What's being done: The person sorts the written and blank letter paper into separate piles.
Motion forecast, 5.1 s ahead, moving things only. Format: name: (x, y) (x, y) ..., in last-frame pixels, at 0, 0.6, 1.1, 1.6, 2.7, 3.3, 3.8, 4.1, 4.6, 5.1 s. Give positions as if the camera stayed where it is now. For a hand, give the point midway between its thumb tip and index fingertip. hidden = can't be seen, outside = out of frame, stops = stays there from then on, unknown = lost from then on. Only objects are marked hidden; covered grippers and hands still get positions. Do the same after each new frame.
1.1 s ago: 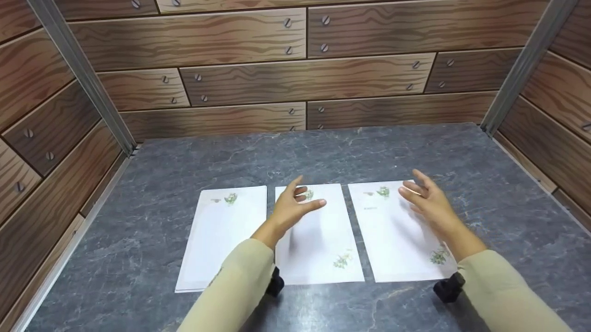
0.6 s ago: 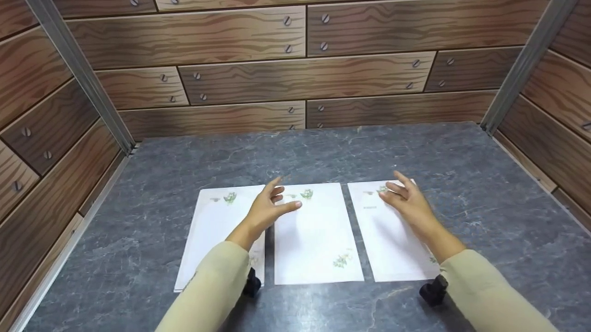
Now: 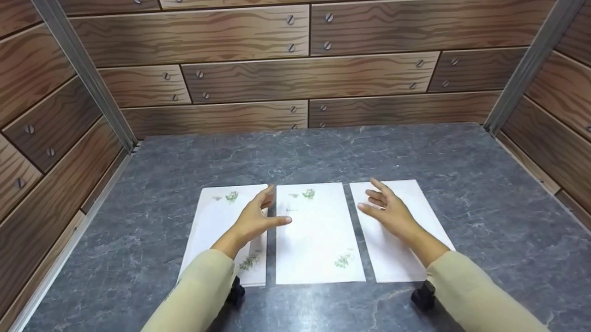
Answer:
written floral letter paper: (315, 231) (315, 231) (315, 231) (315, 231) (316, 229) (318, 229) (318, 229) (316, 230) (317, 225) (321, 219)
left hand: (292, 205) (297, 226) (297, 234) (296, 237) (297, 236) (292, 223) (290, 217) (291, 218) (290, 214) (293, 210)
right hand: (372, 194) (354, 217) (352, 228) (351, 232) (351, 232) (358, 220) (358, 216) (357, 216) (358, 210) (362, 205)

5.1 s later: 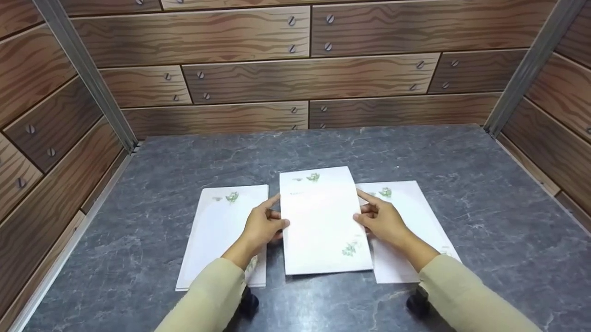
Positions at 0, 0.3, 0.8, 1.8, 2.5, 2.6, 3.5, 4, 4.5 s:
written floral letter paper: (321, 219) (329, 217) (351, 219) (386, 226) (399, 232) stops
left hand: (294, 211) (301, 209) (321, 210) (353, 216) (366, 220) (367, 220) (367, 221) (367, 220) (357, 206)
right hand: (362, 206) (371, 204) (391, 206) (425, 212) (435, 216) (436, 216) (442, 217) (448, 214) (446, 198)

